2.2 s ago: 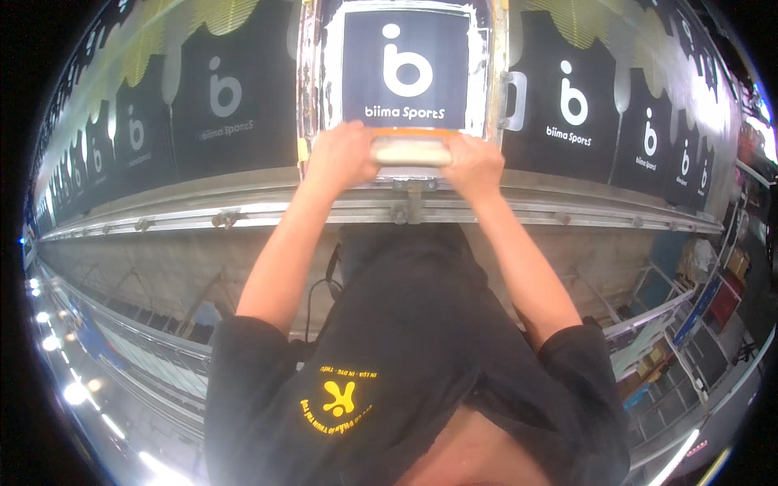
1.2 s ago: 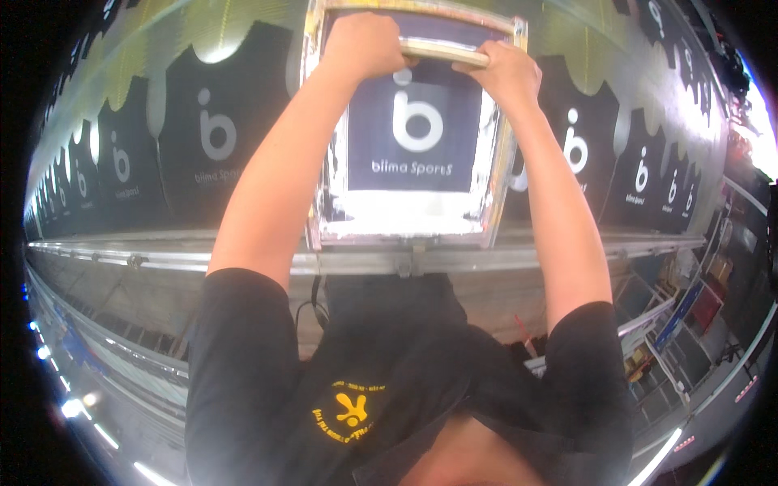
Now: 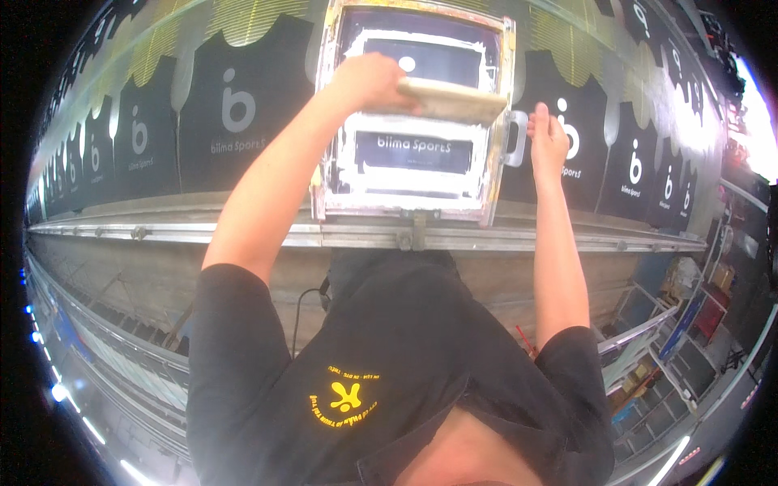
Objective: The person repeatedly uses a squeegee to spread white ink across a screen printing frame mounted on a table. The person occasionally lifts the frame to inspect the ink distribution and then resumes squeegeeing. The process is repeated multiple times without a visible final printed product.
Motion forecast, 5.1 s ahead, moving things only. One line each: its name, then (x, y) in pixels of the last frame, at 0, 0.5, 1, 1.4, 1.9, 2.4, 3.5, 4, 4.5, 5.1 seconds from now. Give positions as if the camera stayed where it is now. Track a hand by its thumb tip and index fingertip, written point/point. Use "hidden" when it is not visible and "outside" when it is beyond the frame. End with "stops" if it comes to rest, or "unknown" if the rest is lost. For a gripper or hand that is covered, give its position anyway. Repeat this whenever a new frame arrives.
wooden squeegee with orange blade: (428, 97) (438, 43) (415, 200) (282, 157) (162, 135) (188, 121) (256, 45) (241, 183) (252, 44) (246, 176)
screen printing frame: (416, 112) (417, 103) (412, 113) (274, 105) (218, 125) (239, 135) (233, 113) stops
left hand: (418, 115)/(394, 92) (420, 53)/(422, 45) (389, 212)/(408, 190) (261, 178)/(262, 166) (164, 146)/(161, 153) (196, 125)/(189, 131) (233, 62)/(221, 59) (220, 190)/(218, 175) (230, 63)/(219, 63) (222, 187)/(220, 172)
right hand: (533, 109)/(525, 120) (524, 107)/(518, 118) (538, 92)/(537, 88) (405, 79)/(407, 76) (329, 94)/(343, 91) (328, 111)/(347, 107) (271, 59)/(290, 47) (271, 194)/(265, 183) (271, 54)/(288, 43) (278, 190)/(273, 175)

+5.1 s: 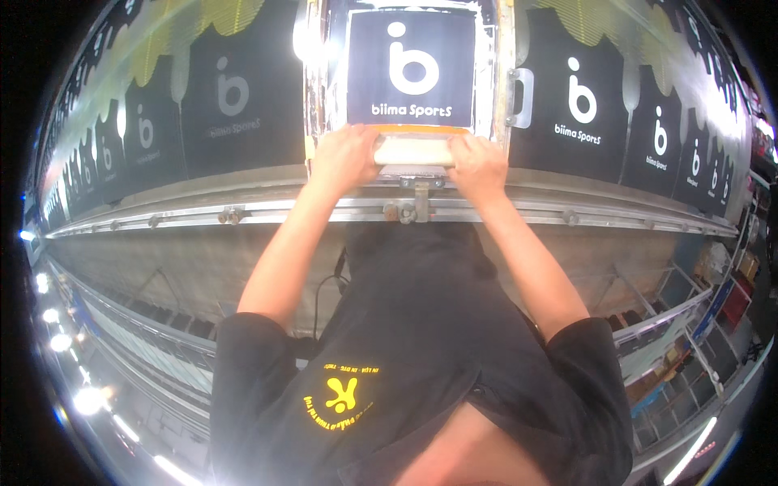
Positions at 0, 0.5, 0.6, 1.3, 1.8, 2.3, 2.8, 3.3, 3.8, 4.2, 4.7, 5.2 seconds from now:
wooden squeegee with orange blade: (413, 146) (423, 108) (426, 46) (416, 154) (424, 110) outside (411, 160) (263, 160) (233, 58) (239, 24) (239, 121) (226, 88)
screen printing frame: (411, 67) (411, 67) (411, 67) (411, 67) (411, 67) (414, 68) (405, 76) (265, 82) (252, 95) (228, 99) stops
left hand: (374, 157)/(373, 139) (392, 120)/(370, 112) (395, 59)/(374, 53) (394, 156)/(375, 143) (400, 125)/(380, 101) (404, 8)/outside (377, 177)/(398, 152) (240, 174)/(250, 150) (214, 73)/(219, 60) (222, 43)/(213, 41) (221, 135)/(216, 124) (210, 106)/(205, 101)
right hand: (452, 164)/(455, 148) (461, 121)/(472, 108) (460, 59)/(476, 49) (443, 156)/(459, 145) (474, 91)/(484, 98) (523, 65)/(524, 71) (536, 43)/(533, 50) (368, 49)/(373, 48) (325, 64)/(336, 64) (260, 22)/outside (267, 123)/(265, 110) (244, 93)/(256, 80)

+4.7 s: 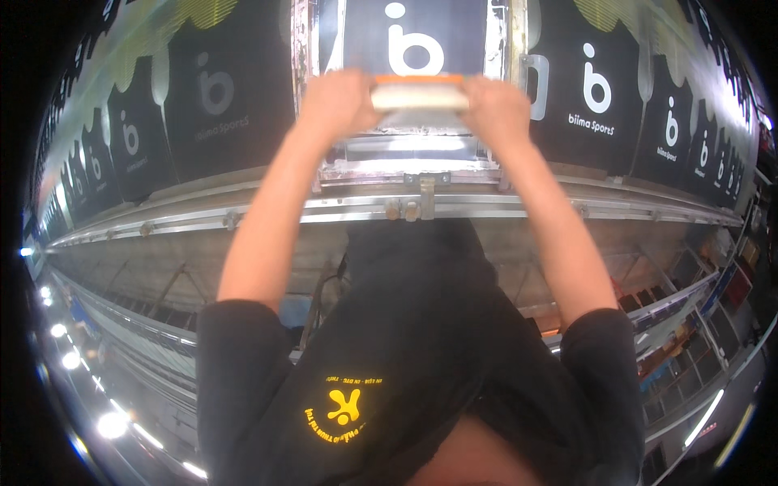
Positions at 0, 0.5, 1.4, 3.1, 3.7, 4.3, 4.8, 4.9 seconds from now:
wooden squeegee with orange blade: (417, 94) (422, 47) (419, 145) (429, 114) outside (416, 149) (238, 139) (219, 149)
screen printing frame: (412, 67) (412, 67) (412, 67) (412, 67) (418, 55) (403, 57) (225, 61) (208, 73)
left hand: (385, 106)/(368, 90) (391, 64)/(362, 55) (378, 160)/(373, 138) (419, 140)/(379, 117) outside (381, 168)/(400, 142) (216, 158)/(223, 132) (202, 169)/(207, 144)
right hand: (459, 104)/(462, 90) (457, 63)/(476, 54) (462, 163)/(462, 145) (442, 134)/(469, 116) (541, 53)/(540, 62) (559, 16)/(555, 21) (336, 12)/(346, 9) (310, 20)/(323, 20)

